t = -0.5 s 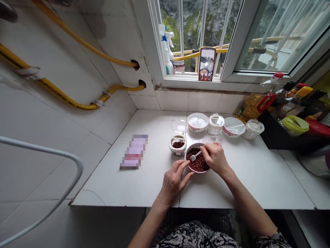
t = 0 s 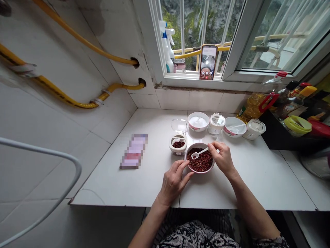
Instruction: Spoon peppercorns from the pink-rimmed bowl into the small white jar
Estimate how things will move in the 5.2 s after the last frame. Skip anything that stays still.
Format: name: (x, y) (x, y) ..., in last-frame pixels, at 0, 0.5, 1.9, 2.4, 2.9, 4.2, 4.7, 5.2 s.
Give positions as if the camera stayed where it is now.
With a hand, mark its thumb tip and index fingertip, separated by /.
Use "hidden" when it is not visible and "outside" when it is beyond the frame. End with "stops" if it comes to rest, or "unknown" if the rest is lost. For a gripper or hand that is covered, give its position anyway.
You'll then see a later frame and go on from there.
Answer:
small white plastic spoon: (199, 153) (200, 153) (187, 142) (198, 153) (200, 150) (200, 149) (202, 149) (195, 156)
right hand: (208, 143)/(211, 154) (207, 144)/(209, 154) (197, 139)/(198, 146) (200, 146)/(205, 155) (209, 141)/(214, 151) (209, 141)/(213, 152) (210, 141)/(215, 152) (201, 147)/(206, 156)

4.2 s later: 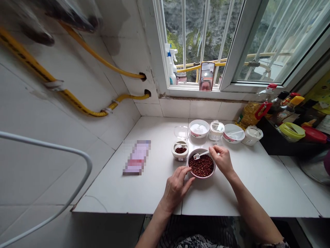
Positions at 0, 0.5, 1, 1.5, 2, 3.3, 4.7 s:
small white plastic spoon: (201, 154) (203, 154) (196, 161) (201, 154) (185, 150) (198, 157) (201, 154)
right hand: (209, 147)/(214, 157) (211, 146)/(215, 157) (203, 152)/(207, 161) (209, 146)/(215, 157) (190, 149)/(193, 156) (202, 150)/(208, 159) (209, 146)/(214, 155)

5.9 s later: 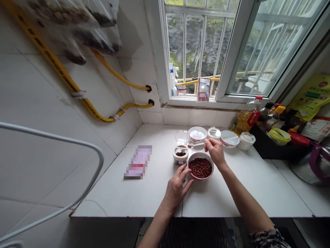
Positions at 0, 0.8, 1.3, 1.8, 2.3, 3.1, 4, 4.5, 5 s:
small white plastic spoon: (196, 145) (198, 164) (200, 163) (201, 162) (201, 161) (197, 165) (197, 165) (200, 162) (210, 153)
right hand: (204, 139)/(206, 150) (200, 157)/(203, 164) (202, 155)/(205, 162) (204, 154)/(207, 163) (207, 152)/(207, 160) (202, 155)/(203, 163) (202, 155)/(203, 164) (208, 152)/(210, 161) (219, 142)/(219, 151)

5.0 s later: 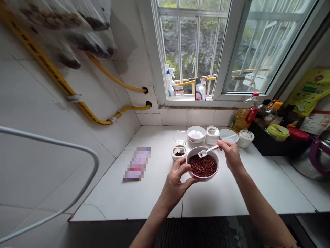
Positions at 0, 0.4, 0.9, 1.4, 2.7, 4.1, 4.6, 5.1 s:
pink-rimmed bowl of peppercorns: (202, 164) (217, 161) (214, 192) (212, 203) (218, 193) (209, 169) (205, 161) (203, 162)
small white plastic spoon: (208, 151) (217, 120) (195, 125) (185, 145) (225, 161) (212, 154) (209, 153) (205, 157)
left hand: (196, 176)/(194, 170) (208, 175)/(203, 168) (202, 215)/(197, 204) (201, 231)/(194, 216) (206, 213)/(203, 203) (203, 180)/(201, 175) (196, 172)/(197, 167) (196, 173)/(197, 167)
right hand: (216, 140)/(217, 149) (228, 107)/(230, 118) (204, 114)/(204, 123) (183, 141)/(188, 148) (235, 144)/(234, 156) (219, 143)/(218, 151) (214, 144)/(216, 153) (209, 150)/(210, 158)

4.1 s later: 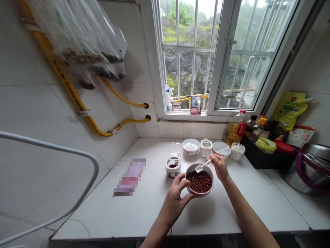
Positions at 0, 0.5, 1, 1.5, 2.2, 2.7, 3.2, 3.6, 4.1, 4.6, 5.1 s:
pink-rimmed bowl of peppercorns: (200, 180) (197, 173) stops
small white plastic spoon: (203, 165) (201, 164) (197, 169) (200, 164) (196, 170) (197, 168) (196, 168) (196, 167) (195, 161) (185, 156) (194, 167)
left hand: (194, 192)/(192, 187) (189, 184)/(189, 179) (188, 186)/(189, 179) (190, 187)/(189, 172) (190, 186)/(188, 177) (190, 186)/(190, 177) (190, 185)/(189, 178) (190, 185)/(189, 177) (190, 186)/(189, 179) (190, 188)/(188, 173) (188, 187)/(189, 176)
right hand: (210, 154)/(209, 162) (206, 155)/(207, 164) (200, 162)/(202, 169) (204, 158)/(206, 166) (200, 161)/(202, 169) (201, 161)/(202, 168) (202, 160)/(203, 168) (202, 160)/(203, 168) (203, 153)/(204, 163) (192, 150)/(191, 157) (198, 160)/(200, 168)

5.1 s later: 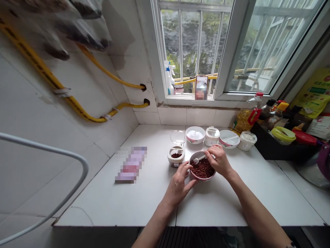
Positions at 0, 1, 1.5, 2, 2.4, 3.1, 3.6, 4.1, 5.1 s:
small white plastic spoon: (200, 158) (202, 159) (200, 162) (198, 162) (200, 158) (193, 145) (196, 147) (210, 159) (199, 162)
left hand: (193, 179)/(194, 168) (193, 178)/(194, 171) (194, 178)/(194, 172) (194, 178)/(193, 169) (193, 179)/(194, 170) (196, 179)/(198, 175) stops
right hand: (205, 151)/(207, 159) (208, 150)/(209, 158) (205, 152)/(206, 161) (203, 153)/(204, 162) (208, 149)/(207, 156) (204, 139)/(203, 149) (203, 141)/(204, 150) (209, 150)/(215, 159) (202, 151)/(208, 160)

